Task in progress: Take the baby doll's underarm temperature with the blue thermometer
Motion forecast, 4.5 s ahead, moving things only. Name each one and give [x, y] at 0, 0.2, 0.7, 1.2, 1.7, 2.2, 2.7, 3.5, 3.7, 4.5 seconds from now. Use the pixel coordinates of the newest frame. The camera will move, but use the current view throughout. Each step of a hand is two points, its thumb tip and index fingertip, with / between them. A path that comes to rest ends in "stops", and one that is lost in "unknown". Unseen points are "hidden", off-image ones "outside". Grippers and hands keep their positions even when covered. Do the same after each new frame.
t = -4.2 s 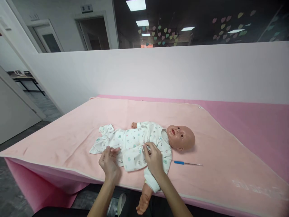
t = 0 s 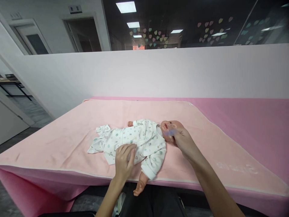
blue-tipped thermometer: [174, 132] [162, 145] [184, 155] [181, 155] stops
left hand: [133, 151]/[137, 148] [133, 149]/[134, 141] [139, 139]/[143, 132] [153, 136]/[155, 135] [150, 137]/[152, 139] [150, 138]/[151, 140] [144, 140]/[146, 137] [142, 142]/[144, 140] stops
right hand: [167, 124]/[176, 142] [172, 131]/[180, 147] [197, 154]/[197, 164] [166, 140]/[163, 137] [155, 138]/[150, 135] [155, 138]/[151, 137] [157, 138]/[155, 133] [147, 142]/[143, 142] stops

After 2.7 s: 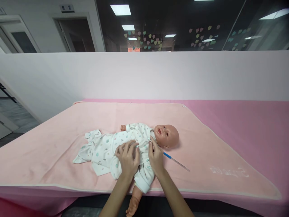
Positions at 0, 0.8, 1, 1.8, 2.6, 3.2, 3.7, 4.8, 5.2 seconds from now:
blue-tipped thermometer: [175, 161] [175, 161] [175, 161] [175, 161] [175, 161] [175, 161] [175, 161] [175, 161] [172, 152]
left hand: [137, 148]/[138, 144] [134, 149]/[136, 148] [134, 150]/[137, 147] [135, 149]/[138, 148] [129, 153]/[129, 148] [122, 153]/[125, 152] [122, 152]/[125, 150] [145, 146]/[146, 141] [130, 123]/[131, 128]
right hand: [151, 144]/[148, 138] [140, 149]/[136, 149] [140, 149]/[136, 149] [140, 149]/[137, 150] [141, 149]/[138, 148] [127, 153]/[125, 151] [126, 153]/[127, 153] [182, 168]/[181, 166] [180, 162]/[178, 160]

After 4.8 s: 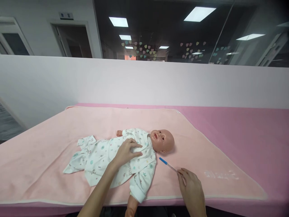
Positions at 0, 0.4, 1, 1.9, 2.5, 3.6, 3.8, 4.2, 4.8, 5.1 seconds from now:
blue-tipped thermometer: [172, 167] [169, 158] hidden hidden hidden hidden hidden hidden hidden hidden
left hand: [142, 152]/[143, 147] [127, 129]/[128, 133] [135, 138]/[135, 140] [132, 128]/[132, 129] [131, 130]/[129, 137] stops
right hand: [178, 174]/[178, 172] [177, 167]/[175, 165] [141, 132]/[139, 130] [162, 129]/[161, 129] [166, 129]/[162, 129] [170, 129]/[165, 129] [171, 129]/[166, 129] [170, 130]/[165, 128] [169, 130]/[164, 129] [172, 130]/[167, 128]

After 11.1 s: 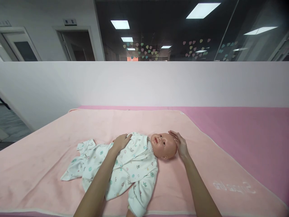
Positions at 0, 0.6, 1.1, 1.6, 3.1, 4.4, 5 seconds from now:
left hand: [132, 134]/[129, 142] [131, 134]/[130, 139] [147, 152]/[144, 149] [130, 132]/[129, 138] [142, 138]/[142, 140] [143, 148]/[146, 147] [142, 150]/[146, 147]
right hand: [177, 133]/[170, 132] [174, 134]/[168, 132] [172, 135]/[167, 134] [141, 141]/[137, 141] [183, 179]/[182, 174] [145, 151]/[143, 148] [146, 149]/[143, 147]

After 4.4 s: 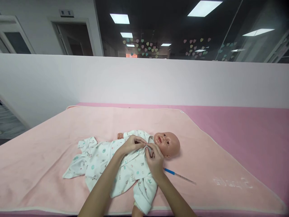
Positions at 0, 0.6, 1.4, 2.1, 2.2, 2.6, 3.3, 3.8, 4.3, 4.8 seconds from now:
left hand: [147, 146]/[149, 145] [146, 147]/[149, 145] [145, 147]/[148, 148] [146, 146]/[149, 141] [146, 146]/[149, 140] [146, 147]/[149, 140] [138, 156]/[140, 146] [130, 158]/[134, 154] [133, 161]/[135, 158] [113, 163]/[110, 170]
right hand: [149, 149]/[146, 146] [149, 147]/[146, 145] [150, 148]/[149, 148] [148, 150]/[146, 147] [148, 150]/[147, 146] [148, 149]/[147, 145] [149, 148]/[148, 147] [140, 155]/[135, 152] [141, 155]/[138, 155] [142, 154]/[139, 154]

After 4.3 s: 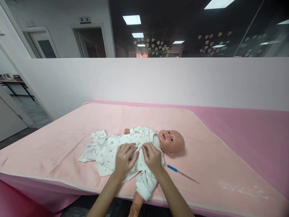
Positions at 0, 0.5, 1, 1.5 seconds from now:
left hand: [136, 153]/[139, 150] [119, 152]/[116, 158] [141, 152]/[143, 149] [139, 153]/[141, 149]

